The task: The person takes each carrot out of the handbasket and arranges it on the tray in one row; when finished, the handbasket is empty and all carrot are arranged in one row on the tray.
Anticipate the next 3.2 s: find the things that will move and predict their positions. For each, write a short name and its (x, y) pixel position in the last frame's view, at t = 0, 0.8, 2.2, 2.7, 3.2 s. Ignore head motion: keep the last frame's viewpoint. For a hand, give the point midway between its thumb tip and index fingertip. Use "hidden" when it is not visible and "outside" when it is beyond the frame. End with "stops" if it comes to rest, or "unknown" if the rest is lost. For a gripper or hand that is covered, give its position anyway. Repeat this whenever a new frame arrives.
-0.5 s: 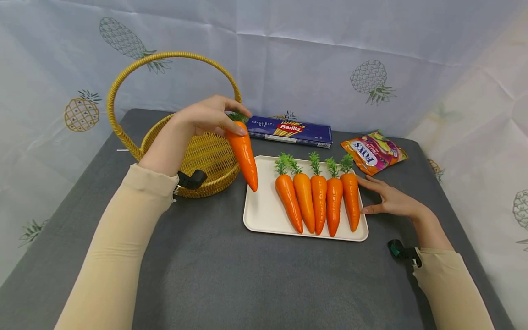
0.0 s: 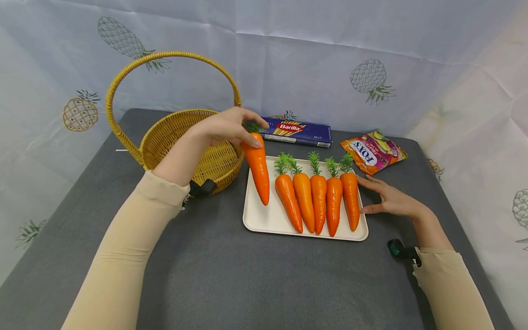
orange carrot with green top: (258, 167) (270, 187) (272, 200) stops
left hand: (265, 136) (279, 160) (279, 174) stops

